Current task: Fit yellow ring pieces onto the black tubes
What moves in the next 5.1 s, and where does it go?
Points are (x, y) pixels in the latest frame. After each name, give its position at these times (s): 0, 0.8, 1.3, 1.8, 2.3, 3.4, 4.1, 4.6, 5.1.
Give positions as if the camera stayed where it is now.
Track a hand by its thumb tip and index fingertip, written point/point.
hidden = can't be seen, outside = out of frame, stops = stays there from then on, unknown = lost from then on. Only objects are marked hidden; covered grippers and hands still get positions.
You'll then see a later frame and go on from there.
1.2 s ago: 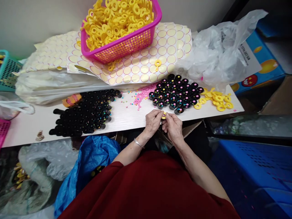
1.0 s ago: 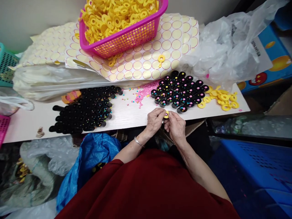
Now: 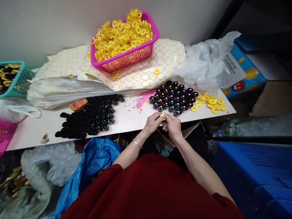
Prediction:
yellow ring piece: (162, 116) (176, 132) (177, 133) (168, 131) (174, 136) hidden hidden hidden hidden
black tube: (162, 123) (173, 134) (170, 134) (167, 133) hidden hidden hidden hidden hidden
yellow ring piece: hidden hidden hidden hidden hidden hidden (186, 114) (169, 115) (169, 115)
black tube: (160, 108) (160, 108) (160, 108) (160, 108) (160, 108) (160, 108) (168, 117) (165, 119) (167, 119)
left hand: (166, 116)/(166, 116) (176, 133)/(177, 131) (175, 135)/(174, 135) (158, 121)/(163, 120) (177, 141)/(175, 137) (165, 110)/(160, 111) (170, 119)/(166, 120) (166, 118)/(165, 121) (167, 112)/(169, 116)
right hand: (165, 112)/(162, 115) (175, 133)/(172, 126) (174, 136)/(169, 128) (165, 132)/(165, 126) (169, 137)/(166, 130) (186, 124)/(187, 127) (184, 115)/(186, 113) (168, 117)/(168, 116) (167, 118)/(167, 114)

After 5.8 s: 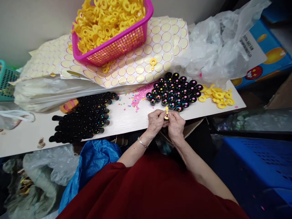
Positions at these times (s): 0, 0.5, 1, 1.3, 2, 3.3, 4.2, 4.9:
yellow ring piece: (167, 116) (169, 123) (173, 134) (175, 135) (203, 113) hidden hidden hidden
black tube: (166, 119) (164, 125) (168, 135) (170, 136) (201, 110) hidden hidden hidden
black tube: (152, 102) (152, 102) (152, 102) (152, 102) (152, 102) (165, 114) (163, 117) (163, 120)
left hand: (166, 110)/(166, 115) (172, 128)/(169, 121) (172, 137)/(175, 131) (174, 139)/(177, 134) (159, 112)/(156, 109) (168, 117)/(165, 114) (165, 117)/(166, 115) (164, 112)/(166, 114)
right hand: (168, 112)/(166, 113) (182, 117)/(168, 120) (176, 129)/(170, 129) (174, 138)/(167, 127) (198, 113)/(200, 108) (202, 95)/(204, 97) (165, 116)/(167, 116) (166, 113)/(163, 114)

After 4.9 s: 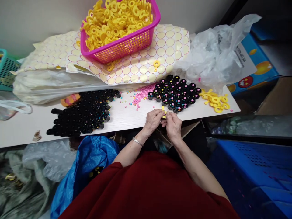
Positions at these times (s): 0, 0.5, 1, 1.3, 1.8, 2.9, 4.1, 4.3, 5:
yellow ring piece: (164, 114) (163, 115) (166, 123) (170, 130) (173, 137) hidden hidden hidden hidden
black tube: (163, 119) (162, 118) (161, 126) (164, 132) hidden hidden hidden hidden hidden
yellow ring piece: hidden hidden hidden hidden hidden hidden (220, 106) (226, 100) (162, 124)
black tube: (151, 96) (151, 96) (151, 96) (151, 96) (151, 96) (151, 96) (162, 113) (161, 112) (162, 115)
yellow ring piece: hidden hidden hidden hidden hidden hidden hidden (231, 98) (225, 99)
left hand: (164, 111)/(166, 113) (165, 111)/(164, 113) (171, 130)/(168, 123) (173, 137)/(175, 127) (175, 139)/(174, 139) (152, 100)/(147, 94) (164, 116)/(162, 111) (163, 115)/(161, 111) (164, 119)/(162, 122)
right hand: (167, 112)/(163, 113) (165, 111)/(163, 113) (170, 118)/(168, 123) (175, 123)/(169, 126) (171, 139)/(167, 129) (170, 134)/(166, 133) (215, 106)/(221, 104) (228, 102)/(229, 100) (161, 129)/(161, 121)

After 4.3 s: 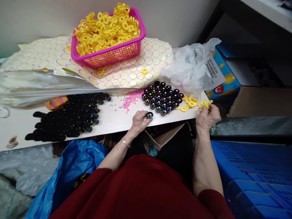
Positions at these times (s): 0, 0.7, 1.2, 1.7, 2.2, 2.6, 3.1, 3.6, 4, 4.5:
yellow ring piece: (204, 105) (149, 126) (149, 118) (150, 114) (150, 115) (150, 115) (151, 118) (162, 140) (164, 144) (162, 142)
black tube: (150, 115) (149, 117) (147, 121) (149, 118) (149, 119) (149, 118) (148, 121) (156, 139) hidden hidden
left hand: (152, 118)/(150, 114) (150, 121)/(149, 124) (150, 111)/(146, 117) (148, 110)/(149, 115) (150, 110)/(151, 114) (150, 110)/(150, 113) (156, 125)/(153, 116) (165, 147)/(166, 138) (167, 149)/(168, 146) (160, 143)/(162, 144)
right hand: (205, 106)/(207, 104) (148, 130)/(148, 123) (148, 120)/(148, 116) (150, 117)/(150, 115) (153, 112)/(150, 116) (151, 110)/(150, 115) (153, 115)/(152, 118) (164, 138)/(160, 134) (163, 149)/(160, 137) (158, 144)/(156, 135)

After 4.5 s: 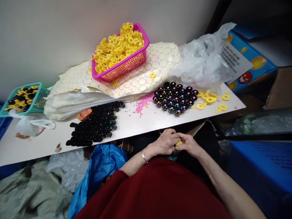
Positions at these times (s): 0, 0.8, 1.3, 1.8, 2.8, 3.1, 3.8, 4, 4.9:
yellow ring piece: (200, 106) (200, 106) (200, 108) (194, 113) (170, 116) (169, 117) (169, 118) (172, 127) (180, 137)
black tube: (171, 110) (171, 110) (171, 110) (169, 116) (168, 120) (169, 122) (166, 121) (167, 128) (176, 137)
left hand: (177, 145)/(179, 145) (150, 114)/(151, 117) (171, 112)/(171, 107) (170, 118)/(169, 113) (169, 113)/(169, 120) (169, 113)/(169, 119) (175, 121)/(170, 120) (179, 133)/(174, 125) (185, 142)/(183, 138)
right hand: (175, 145)/(171, 136) (198, 109)/(200, 112) (200, 107)/(202, 106) (192, 114)/(193, 113) (169, 118)/(168, 113) (171, 116)/(169, 115) (171, 116)/(171, 118) (175, 120)/(174, 125) (179, 135)/(176, 129)

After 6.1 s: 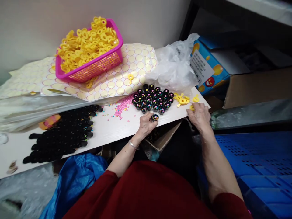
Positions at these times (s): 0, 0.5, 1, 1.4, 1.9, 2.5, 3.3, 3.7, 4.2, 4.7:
yellow ring piece: (192, 108) (158, 127) (153, 119) (154, 118) (154, 119) (153, 119) (159, 138) (161, 142) (160, 141) hidden
black tube: (155, 117) (152, 120) (149, 123) (151, 121) (153, 122) (151, 123) (152, 139) (156, 143) hidden hidden
left hand: (156, 121)/(157, 119) (152, 127)/(153, 125) (155, 118)/(151, 119) (155, 115)/(153, 117) (154, 115)/(154, 117) (152, 115)/(149, 117) (161, 144)/(163, 137) (162, 145)/(165, 144) (160, 125)/(161, 118) (163, 113)/(161, 109)
right hand: (187, 109)/(191, 104) (159, 124)/(161, 123) (154, 122)/(152, 117) (154, 120)/(152, 116) (156, 115)/(154, 118) (154, 115)/(155, 118) (162, 124)/(155, 132) (159, 145)/(155, 134) (158, 140)/(156, 133) (184, 104)/(179, 98)

